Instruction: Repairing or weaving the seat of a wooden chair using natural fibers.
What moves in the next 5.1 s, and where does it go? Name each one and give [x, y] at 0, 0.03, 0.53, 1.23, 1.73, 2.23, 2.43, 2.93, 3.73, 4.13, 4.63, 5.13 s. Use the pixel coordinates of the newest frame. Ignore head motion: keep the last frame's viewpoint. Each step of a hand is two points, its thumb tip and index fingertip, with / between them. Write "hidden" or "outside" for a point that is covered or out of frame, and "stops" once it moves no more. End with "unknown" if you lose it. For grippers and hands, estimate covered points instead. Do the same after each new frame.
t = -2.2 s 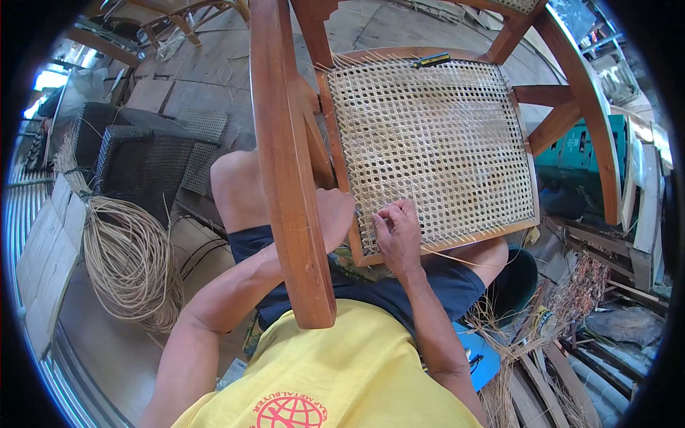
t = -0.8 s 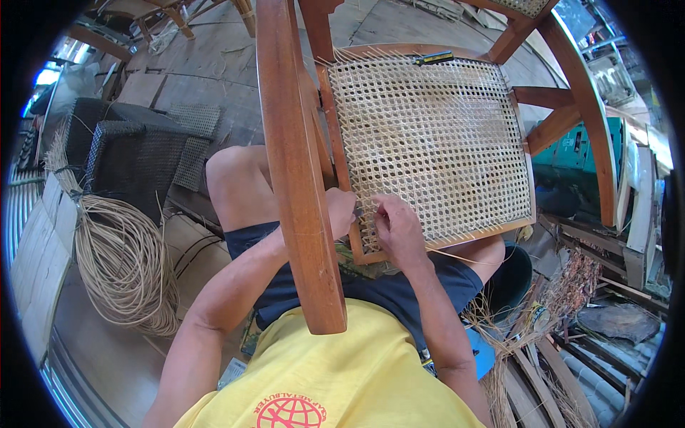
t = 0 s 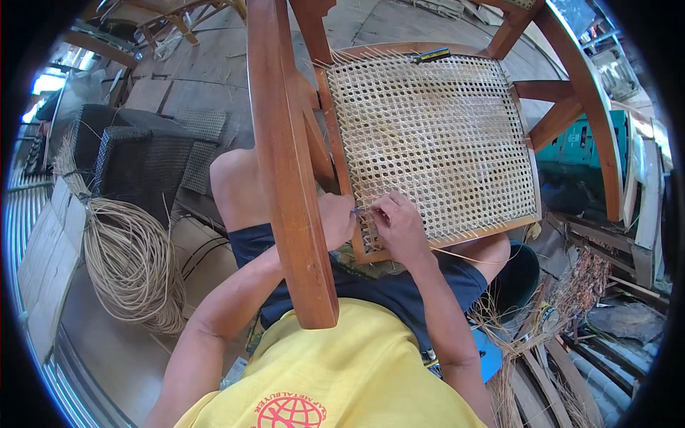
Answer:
small flat metal blade: [356, 212] [356, 212] hidden hidden [346, 205] [328, 195] [332, 202] [338, 205] [341, 218] [336, 209] [324, 202] hidden
left hand: [354, 216]/[347, 211] [355, 215]/[347, 210] [343, 200]/[331, 197] [350, 205]/[351, 195] [353, 209]/[349, 204] [341, 191]/[339, 186] [340, 198]/[342, 190] [342, 205]/[347, 193] [351, 223]/[350, 202] [353, 215]/[354, 201] [339, 197]/[339, 209] [344, 185]/[340, 190]
right hand: [377, 216]/[375, 204] [377, 216]/[376, 206] [373, 217]/[376, 214] [408, 298]/[413, 289] [397, 237]/[404, 225] [381, 230]/[387, 219] [366, 221]/[372, 212] [358, 210]/[364, 207] [360, 211]/[363, 208] [360, 206]/[366, 205] [359, 197]/[365, 202] [450, 299]/[458, 293]

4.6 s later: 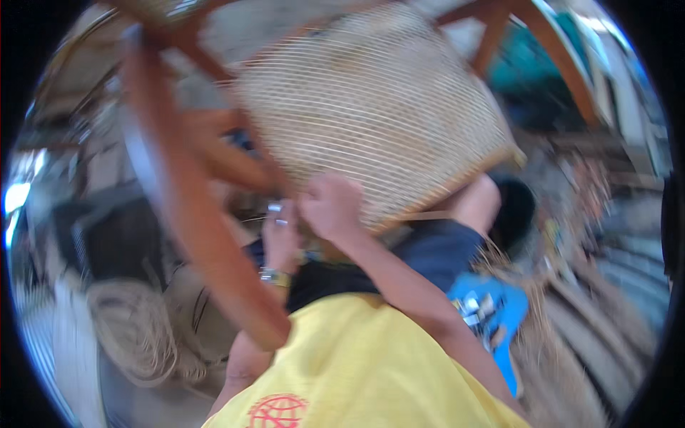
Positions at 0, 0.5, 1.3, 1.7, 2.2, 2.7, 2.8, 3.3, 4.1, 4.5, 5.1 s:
small flat metal blade: [278, 214] hidden hidden [424, 208] hidden hidden hidden hidden [341, 223] [330, 228] [296, 243]
yellow-handled cutting pliers: [461, 316] [461, 316] [475, 318] [458, 323] [411, 279] [406, 269] [405, 269] [410, 280] [458, 310] [496, 301] [499, 312]
thin rattan strand: [426, 215] [426, 215] [471, 226] [467, 225] [442, 242] [436, 235] [436, 235] [439, 238] hidden hidden hidden
left hand: [289, 204]/[295, 214] [290, 190]/[292, 194] [435, 207]/[427, 194] [420, 226]/[416, 218] [423, 243]/[422, 233] [426, 243]/[425, 232] [426, 242]/[425, 232] [426, 243]/[422, 233] [363, 230]/[362, 233] [350, 231]/[350, 235] [321, 242]/[321, 243]
right hand: [306, 197]/[315, 198] [439, 262]/[445, 253] [478, 326]/[483, 320] [461, 328]/[449, 306] [404, 285]/[395, 267] [391, 265]/[390, 255] [390, 264]/[389, 256] [398, 286]/[395, 277] [451, 296]/[460, 310] [483, 292]/[498, 297] [489, 310]/[507, 293]

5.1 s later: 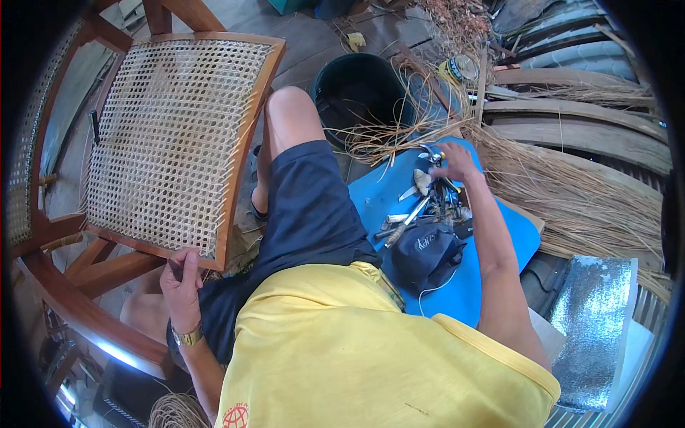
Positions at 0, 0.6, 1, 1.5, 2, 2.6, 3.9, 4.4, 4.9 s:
wooden armchair with woven cane seat: [173, 144] [173, 144] [173, 144] [173, 144] [159, 155] [176, 144] [147, 164] [156, 167] [155, 164]
small flat metal blade: [177, 270] [217, 301] [224, 299] [233, 297] [183, 325] [124, 357] [113, 346] [134, 360] [161, 334]
thin rattan strand: hidden [250, 262] [293, 182] [295, 204] [330, 51] [315, 16] outside outside hidden
left hand: [192, 253]/[196, 253] [229, 291]/[228, 288] [218, 293]/[216, 288] [246, 289]/[245, 284] [132, 346]/[130, 313] [118, 360]/[124, 323] [63, 348]/[69, 321] [88, 371]/[91, 337] [130, 345]/[129, 322]
right hand: [434, 175]/[438, 146] [286, 232]/[289, 220] [395, 39]/[398, 16] [262, 258]/[256, 252] outside outside outside outside outside

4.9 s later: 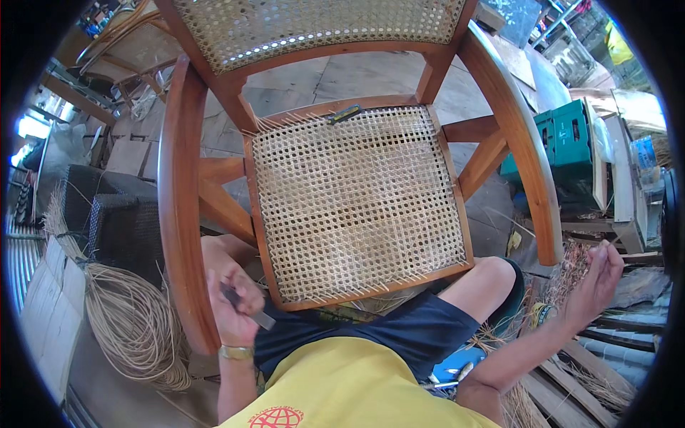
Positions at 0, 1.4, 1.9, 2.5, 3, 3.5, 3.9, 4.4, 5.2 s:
small flat metal blade: [248, 307] [431, 195] hidden hidden hidden [273, 207] hidden hidden [366, 249]
thin rattan strand: [632, 256] [456, 191] [451, 194] [456, 193] [453, 199] [463, 211] [464, 211] [467, 216] [404, 249]
black and yellow hand tool: [345, 114] [345, 114] [345, 114] [345, 114] [354, 107] [253, 175] [229, 170] [259, 180] [264, 197]
left hand: [208, 274]/[233, 268] [432, 196]/[433, 189] [424, 275]/[418, 274] [399, 228]/[394, 229] [360, 117]/[354, 104] [271, 168]/[253, 166] [238, 158]/[224, 164] [263, 168]/[237, 162] [392, 241]/[391, 241]
right hand: [592, 247]/[592, 238] [469, 199]/[468, 197] [462, 205]/[462, 204] [460, 197]/[460, 197] [462, 205]/[462, 202] [464, 208]/[465, 208] [467, 207]/[469, 208] [467, 207]/[469, 207] [413, 260]/[413, 254]

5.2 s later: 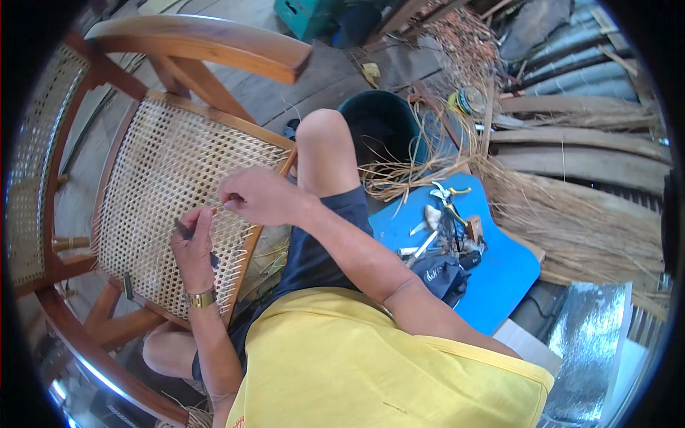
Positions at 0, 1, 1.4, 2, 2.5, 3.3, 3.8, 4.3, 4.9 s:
small flat metal blade: [196, 242] [178, 305] [208, 332] [205, 304] [195, 304] [202, 304] [202, 303] [203, 294] [206, 296]
thin rattan strand: [219, 205] [259, 146] [253, 213] [243, 197] hidden hidden hidden hidden hidden
blue cloth: hidden hidden hidden hidden hidden hidden hidden [401, 109] [209, 44]
left hand: [204, 213]/[208, 211] [155, 284]/[156, 282] [197, 308]/[200, 311] [200, 275]/[207, 277] [200, 282]/[205, 280] [207, 286]/[211, 285] [204, 284]/[210, 283] [207, 276]/[210, 277] [205, 276]/[209, 277]
right hand: [232, 205]/[228, 200] [390, 131]/[394, 126] [355, 135]/[360, 127] [335, 137]/[340, 129] [281, 118]/[283, 106] [280, 129]/[281, 118] [294, 129]/[295, 119] [393, 106]/[399, 97] [208, 47]/outside

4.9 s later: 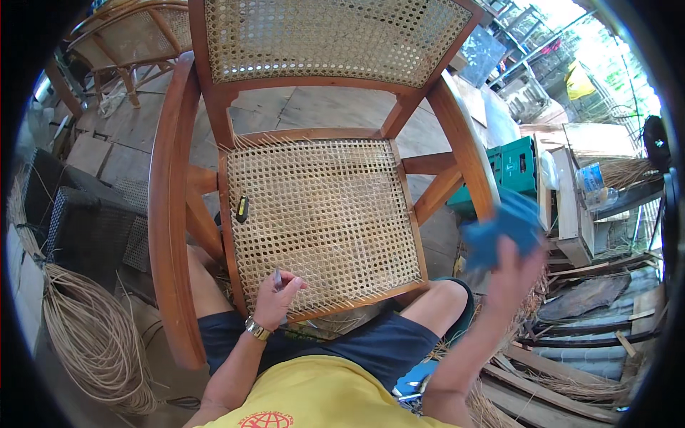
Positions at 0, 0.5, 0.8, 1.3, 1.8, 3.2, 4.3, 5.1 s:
small flat metal blade: [279, 289] [278, 291] [282, 293] [279, 292] [280, 291] [273, 286] [273, 297] [225, 276]
thin rattan strand: hidden [346, 287] hidden hidden hidden [357, 297] [360, 303] [356, 265]
blue cloth: [503, 230] [409, 197] [344, 147] [393, 137] [259, 149] [413, 207] [464, 316] hidden
left hand: [299, 280]/[298, 284] [298, 282]/[296, 285] [302, 282]/[299, 285] [297, 285]/[296, 287] [300, 282]/[299, 284] [295, 280]/[295, 284] [293, 290]/[288, 294] [241, 267]/[239, 271]
right hand: [507, 237]/[525, 221] [408, 194]/[422, 189] [344, 152]/[352, 144] [393, 144]/[399, 135] [261, 154]/[263, 142] [417, 219]/[422, 202] [461, 319]/[473, 317] [441, 261]/[441, 261]

